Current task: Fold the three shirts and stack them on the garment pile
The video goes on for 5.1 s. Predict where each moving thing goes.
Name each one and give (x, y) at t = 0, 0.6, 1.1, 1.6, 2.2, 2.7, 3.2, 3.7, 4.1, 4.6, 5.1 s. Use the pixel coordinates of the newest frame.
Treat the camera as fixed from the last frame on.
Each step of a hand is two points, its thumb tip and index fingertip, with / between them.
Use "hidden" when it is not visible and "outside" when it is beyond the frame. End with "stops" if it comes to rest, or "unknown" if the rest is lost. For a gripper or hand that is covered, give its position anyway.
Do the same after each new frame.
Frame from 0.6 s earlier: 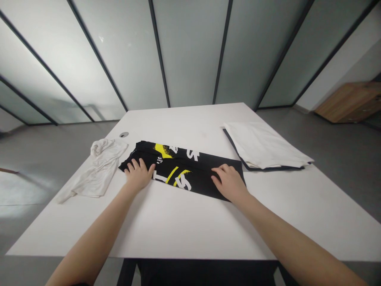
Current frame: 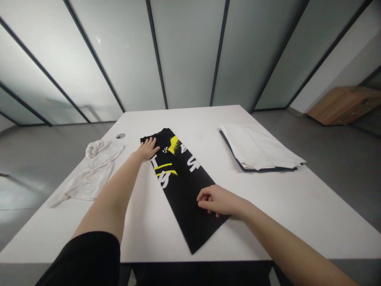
black T-shirt with yellow and white print: (183, 181) (184, 184) (183, 186) (184, 187) (189, 192) (192, 200) stops
left hand: (157, 149)/(157, 142) (181, 147)/(173, 140) (187, 161)/(177, 151) (161, 161)/(156, 154) (171, 168)/(167, 166) (186, 169)/(181, 172) (181, 169)/(180, 172) (181, 165)/(181, 168) (185, 162)/(182, 166) (180, 155)/(175, 150) unknown
right hand: (198, 206)/(197, 204) (199, 192)/(190, 185) (198, 203)/(197, 208) (205, 186)/(201, 179) (214, 202)/(204, 199) (193, 173)/(195, 174) (195, 161)/(194, 155) (189, 156)/(190, 158) (187, 156)/(187, 157) (189, 170)/(187, 170) (188, 156)/(183, 155)

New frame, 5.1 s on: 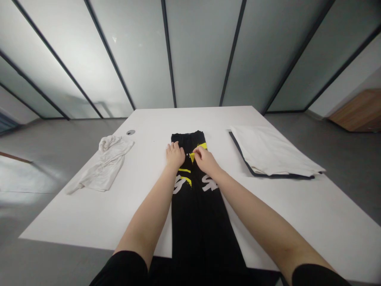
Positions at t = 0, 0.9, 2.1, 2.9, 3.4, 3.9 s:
right hand: (195, 156)/(191, 154) (202, 149)/(198, 148) (211, 140)/(208, 143) (206, 145)/(202, 148) (206, 144)/(205, 148) (201, 158)/(200, 155)

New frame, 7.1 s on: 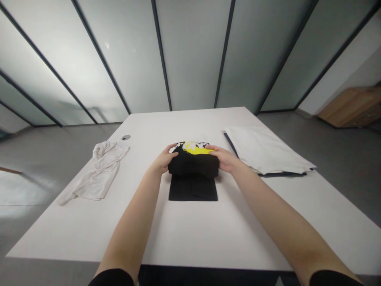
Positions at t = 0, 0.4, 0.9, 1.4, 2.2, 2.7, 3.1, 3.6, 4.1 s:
black T-shirt with yellow and white print: (193, 168) (194, 171) (194, 172) (194, 173) (194, 175) (196, 181) (198, 200) (199, 212) (199, 213)
left hand: (182, 153)/(177, 145) (180, 169)/(172, 160) (178, 177)/(176, 167) (178, 178)/(175, 170) (180, 182)/(174, 173) (191, 192)/(192, 184) (194, 187)/(195, 175) (194, 185)/(195, 172) (193, 180)/(193, 169)
right hand: (206, 154)/(205, 148) (209, 174)/(210, 162) (210, 180)/(207, 168) (212, 178)/(207, 169) (211, 179)/(214, 186) (200, 185)/(200, 188) (196, 187)/(192, 183) (195, 186)/(192, 178) (193, 180)/(194, 169)

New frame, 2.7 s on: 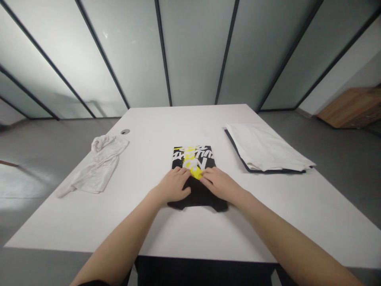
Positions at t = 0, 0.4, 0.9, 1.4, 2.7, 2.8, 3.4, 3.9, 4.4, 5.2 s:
black T-shirt with yellow and white print: (195, 176) (197, 195) (198, 207) (198, 208) (198, 206) stops
left hand: (191, 187)/(192, 179) (193, 183)/(194, 171) (193, 181)/(194, 168) (192, 176)/(192, 165) (175, 166)/(175, 163) (175, 166)/(175, 165) (174, 165)/(175, 165) (173, 166)/(171, 172) (177, 165)/(174, 172) (181, 163)/(179, 170)
right hand: (200, 181)/(200, 184) (195, 183)/(191, 178) (195, 182)/(192, 173) (193, 176)/(194, 165) (211, 166)/(212, 162) (211, 166)/(211, 164) (211, 164)/(214, 157) (211, 165)/(215, 170) (207, 166)/(211, 174) (208, 164)/(206, 167)

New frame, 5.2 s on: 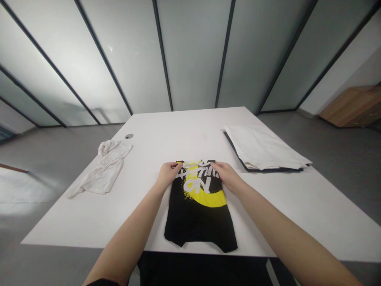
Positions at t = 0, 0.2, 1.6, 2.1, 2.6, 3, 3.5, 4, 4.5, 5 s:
left hand: (182, 164)/(180, 171) (182, 163)/(183, 165) (180, 157)/(182, 162) (176, 155)/(178, 159) (176, 156)/(176, 158) (178, 158)/(176, 160) (188, 168)/(192, 161) (196, 174)/(194, 164) (192, 172)/(191, 166) (182, 167)/(177, 159)
right hand: (207, 164)/(206, 167) (207, 165)/(206, 166) (206, 163)/(205, 165) (211, 158)/(208, 160) (211, 158)/(209, 160) (211, 159)/(209, 159) (204, 169)/(202, 157) (200, 173)/(202, 162) (195, 177)/(190, 167) (208, 168)/(208, 160)

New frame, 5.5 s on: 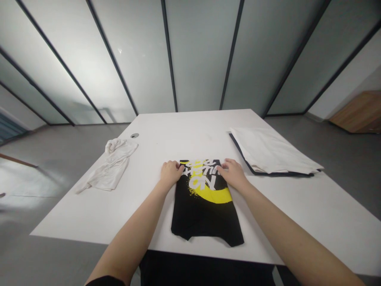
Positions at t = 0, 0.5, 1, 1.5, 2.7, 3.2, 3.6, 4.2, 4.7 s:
black T-shirt with yellow and white print: (205, 200) (199, 187) (202, 179) (200, 175) (196, 155) stops
left hand: (181, 166)/(179, 170) (181, 160)/(178, 166) (181, 169)/(179, 163) (185, 175)/(179, 160) (182, 162)/(175, 157) (185, 164)/(177, 158) (184, 164)/(177, 157) (185, 166)/(185, 166) (193, 175)/(193, 170)
right hand: (217, 167)/(219, 168) (214, 162)/(216, 165) (213, 171)/(213, 162) (202, 183)/(204, 171) (213, 157)/(215, 153) (213, 155)/(213, 150) (211, 160)/(211, 155) (211, 161)/(209, 156) (199, 166)/(196, 166)

